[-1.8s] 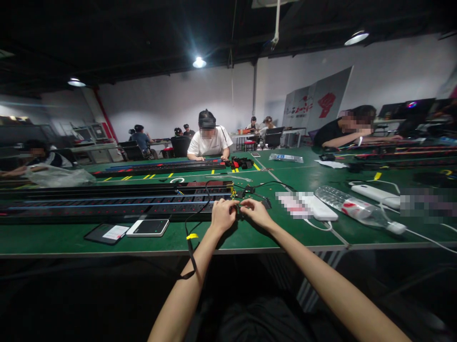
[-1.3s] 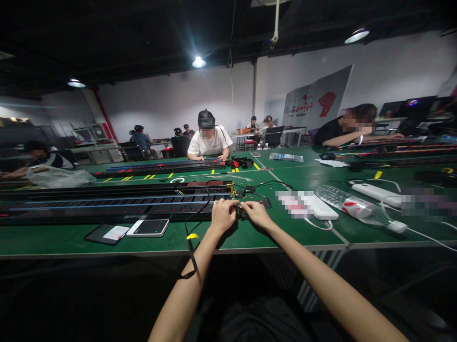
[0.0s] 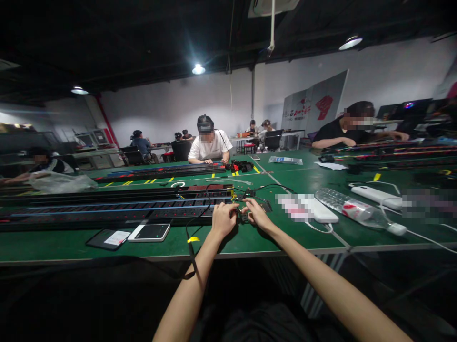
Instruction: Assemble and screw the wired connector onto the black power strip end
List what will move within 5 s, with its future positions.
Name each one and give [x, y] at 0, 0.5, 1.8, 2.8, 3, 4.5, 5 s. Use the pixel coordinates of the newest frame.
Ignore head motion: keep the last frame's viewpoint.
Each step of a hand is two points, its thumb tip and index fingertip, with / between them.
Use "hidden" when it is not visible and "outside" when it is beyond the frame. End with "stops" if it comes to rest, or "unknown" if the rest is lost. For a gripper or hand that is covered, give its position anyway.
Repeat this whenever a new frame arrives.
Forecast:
left hand: [234, 213]/[240, 207] [233, 213]/[238, 199] [231, 209]/[232, 196] [233, 211]/[234, 198] [232, 213]/[235, 199] [240, 217]/[240, 206] [240, 218]/[240, 207]
right hand: [245, 202]/[242, 201] [245, 202]/[241, 203] [246, 201]/[245, 211] [240, 213]/[240, 212] [240, 210]/[241, 215] [242, 212]/[241, 208] [241, 212]/[242, 204]

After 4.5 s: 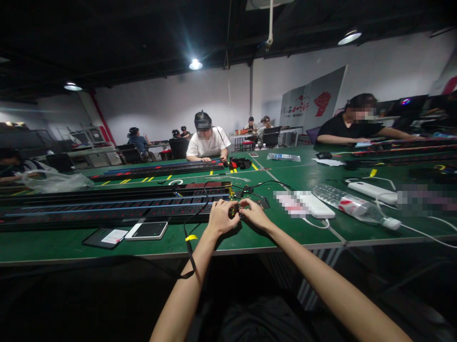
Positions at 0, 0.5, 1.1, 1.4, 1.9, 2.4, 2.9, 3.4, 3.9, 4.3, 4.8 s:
small silver wrench: hidden hidden hidden hidden hidden hidden hidden [260, 186] [257, 187] [241, 203] [240, 204]
right hand: [240, 209]/[239, 205] [239, 209]/[240, 201] [239, 209]/[240, 202] [239, 208]/[239, 202] [239, 208]/[238, 202] [257, 194]/[255, 188] [258, 198]/[258, 189] [262, 193]/[263, 189] [251, 189]/[254, 189] [241, 198]/[244, 198] [241, 200]/[242, 198]

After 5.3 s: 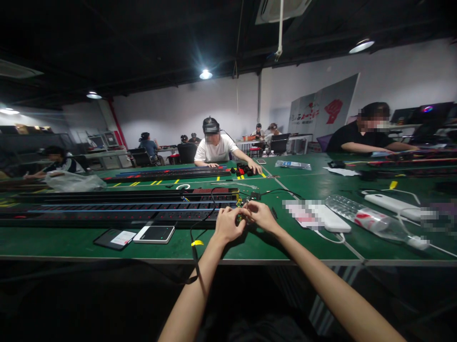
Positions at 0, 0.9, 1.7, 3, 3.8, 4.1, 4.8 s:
right hand: [240, 209]/[244, 211] [252, 206]/[250, 206] [247, 206]/[247, 209] [246, 206]/[247, 209] [243, 211]/[242, 213] [246, 207]/[246, 210] [248, 207]/[248, 210]

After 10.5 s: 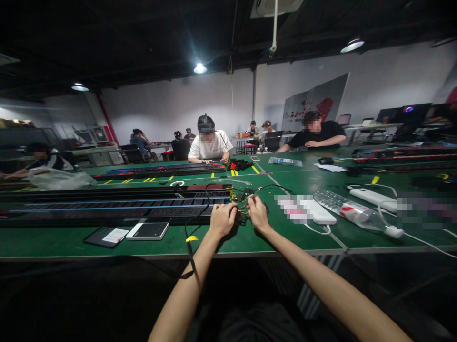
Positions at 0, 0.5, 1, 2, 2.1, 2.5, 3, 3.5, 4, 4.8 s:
small silver wrench: [248, 203] [238, 204] [247, 201] [245, 198] [248, 199] [245, 200] [242, 201] [245, 200] stops
right hand: [249, 197]/[247, 201] [238, 207]/[235, 207] [245, 198]/[245, 205] [242, 201]/[242, 205] [243, 199]/[244, 205] [243, 201]/[241, 204] [241, 204]/[240, 206] [243, 201]/[242, 206] [246, 200]/[243, 202] [247, 198]/[246, 204]

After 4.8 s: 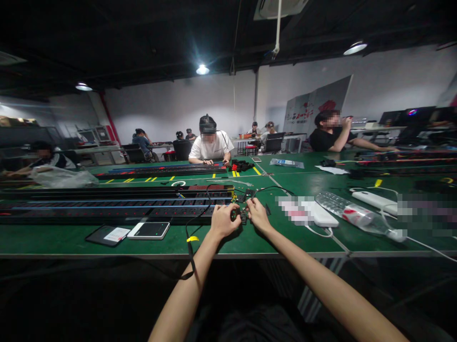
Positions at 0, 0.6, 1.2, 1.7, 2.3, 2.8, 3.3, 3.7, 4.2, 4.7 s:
small silver wrench: [249, 202] [239, 203] [250, 202] [241, 204] [246, 202] [249, 203] [240, 205] [241, 204] [250, 202] [241, 207]
right hand: [248, 199]/[247, 205] [238, 208]/[236, 207] [248, 200]/[247, 203] [238, 207]/[238, 208] [243, 203]/[243, 205] [244, 202]/[245, 207] [240, 205]/[240, 208] [240, 205]/[240, 207] [247, 199]/[248, 206] [236, 209]/[238, 210]

